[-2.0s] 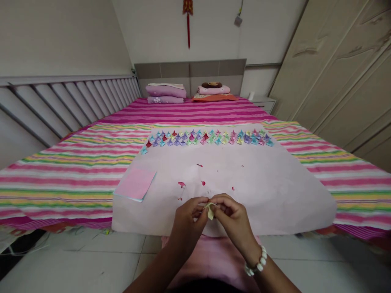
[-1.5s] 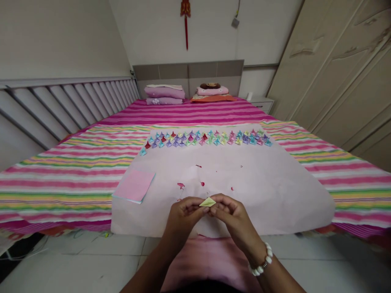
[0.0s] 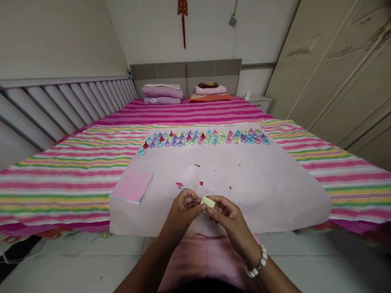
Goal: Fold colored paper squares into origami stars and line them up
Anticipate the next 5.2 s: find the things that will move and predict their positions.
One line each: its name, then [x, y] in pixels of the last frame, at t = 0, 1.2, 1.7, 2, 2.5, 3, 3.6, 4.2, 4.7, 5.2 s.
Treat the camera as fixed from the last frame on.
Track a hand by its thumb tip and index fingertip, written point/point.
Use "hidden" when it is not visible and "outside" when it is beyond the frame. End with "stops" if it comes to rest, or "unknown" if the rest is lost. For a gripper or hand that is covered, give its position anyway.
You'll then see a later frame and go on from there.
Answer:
yellow origami star: [208, 203] [211, 206] [211, 206] [209, 208] [208, 206] [204, 205] [205, 211] [208, 199] [211, 190] [212, 175]
left hand: [208, 204]/[198, 201] [210, 204]/[212, 209] [212, 210]/[206, 209] [208, 206]/[206, 203] [209, 211]/[210, 202] [204, 206]/[209, 206] [206, 203]/[201, 211] [202, 199]/[203, 198] [210, 187]/[210, 188] [211, 173]/[211, 176]
right hand: [208, 208]/[207, 202] [213, 212]/[216, 212] [210, 213]/[214, 206] [212, 210]/[215, 206] [213, 209]/[216, 204] [212, 206]/[205, 207] [209, 206]/[210, 215] [212, 197]/[216, 207] [213, 183]/[214, 197] [212, 173]/[211, 175]

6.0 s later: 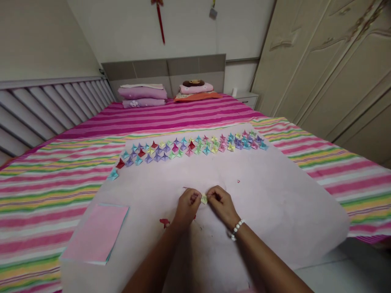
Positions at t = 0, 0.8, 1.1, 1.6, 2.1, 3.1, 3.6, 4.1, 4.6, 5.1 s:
yellow origami star: [204, 199] [203, 200] [204, 200] [203, 199] [133, 175] [121, 176] stops
pink paper square: [98, 233] [98, 233] [98, 233] [98, 233] [98, 233] [98, 233] [98, 233] [98, 233] [97, 238] [52, 230]
left hand: [200, 195]/[201, 198] [197, 199]/[203, 199] [196, 199]/[201, 198] [198, 202]/[202, 205] [129, 178]/[132, 180] [110, 213]/[111, 211] [105, 257]/[105, 238] [108, 257]/[106, 239] [105, 258]/[107, 247] [23, 247]/[29, 250]

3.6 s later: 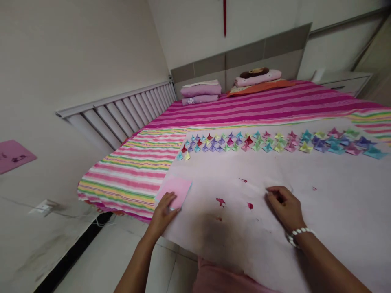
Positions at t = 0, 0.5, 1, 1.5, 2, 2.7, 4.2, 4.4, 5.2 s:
pink paper square: [175, 191] [175, 191] [175, 192] [157, 178] [204, 187] [290, 283] [276, 260] [276, 261] [265, 242]
left hand: [178, 207]/[177, 195] [179, 208]/[177, 197] [178, 208]/[178, 202] [147, 182]/[148, 185] [180, 177]/[182, 178] [270, 222]/[264, 214] [267, 242]/[271, 236] [267, 249]/[269, 235] [263, 241]/[261, 244]
right hand: [268, 193]/[268, 191] [268, 193]/[267, 191] [268, 193]/[268, 191] [267, 193]/[267, 192] [266, 189]/[263, 191] [272, 243]/[262, 244] [297, 266]/[273, 257] [287, 271]/[274, 264] [279, 249]/[281, 255]

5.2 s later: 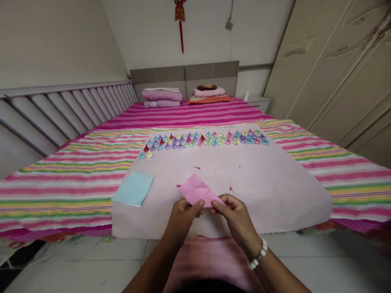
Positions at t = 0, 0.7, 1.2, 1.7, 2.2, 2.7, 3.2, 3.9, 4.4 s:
pink paper square: [199, 192] [212, 207] [212, 206] [211, 206] [210, 207] [210, 203] [215, 212] [213, 206] [213, 208]
left hand: [204, 201]/[205, 205] [209, 209]/[205, 204] [205, 207]/[201, 204] [205, 207]/[205, 196] [204, 208]/[207, 199] [203, 207]/[204, 200] [208, 208]/[206, 210] [205, 204]/[202, 212] [205, 207]/[202, 217]
right hand: [212, 201]/[215, 206] [212, 203]/[210, 198] [215, 198]/[214, 196] [216, 198]/[215, 197] [219, 199]/[218, 190] [219, 201]/[214, 198] [216, 197]/[218, 198] [221, 185]/[215, 187] [207, 206]/[208, 211]

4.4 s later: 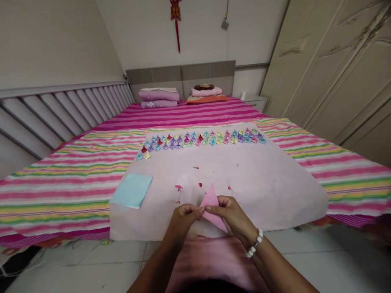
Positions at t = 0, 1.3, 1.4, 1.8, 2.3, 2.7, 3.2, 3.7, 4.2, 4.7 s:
pink paper square: [212, 208] [212, 206] [211, 207] [212, 214] [212, 216] [214, 213] [214, 206] [210, 205] [207, 208] [215, 212]
left hand: [204, 207]/[201, 217] [203, 201]/[197, 213] [202, 202]/[196, 213] [204, 206]/[198, 218] [205, 209]/[198, 220] [205, 207]/[199, 217] [213, 200]/[214, 200] [210, 206]/[214, 203] [208, 204]/[210, 210] [213, 214]/[215, 199]
right hand: [206, 206]/[207, 211] [211, 200]/[217, 205] [216, 197]/[221, 204] [219, 197]/[220, 210] [218, 200]/[221, 208] [213, 207]/[214, 206] [213, 202]/[211, 206] [217, 204]/[209, 200] [215, 207]/[203, 199] [225, 208]/[215, 204]

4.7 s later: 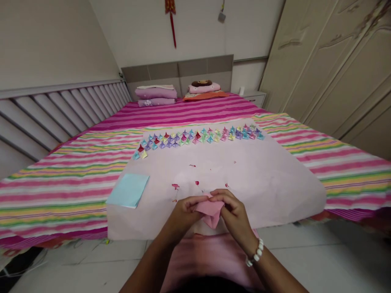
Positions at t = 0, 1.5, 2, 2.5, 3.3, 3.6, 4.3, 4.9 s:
pink paper square: [210, 211] [212, 200] [207, 200] [206, 202] [205, 206] [205, 206] stops
left hand: [208, 213]/[210, 197] [205, 208]/[201, 216] [207, 203]/[202, 198] [204, 208]/[196, 198] [201, 213]/[199, 213] [200, 214]/[199, 213] [203, 209]/[209, 204] [199, 208]/[206, 208]
right hand: [221, 206]/[210, 202] [217, 191]/[220, 192] [211, 199]/[217, 181] [212, 205]/[214, 197] [215, 208]/[213, 204] [213, 208]/[212, 191] [213, 207]/[214, 200] [216, 204]/[215, 207]

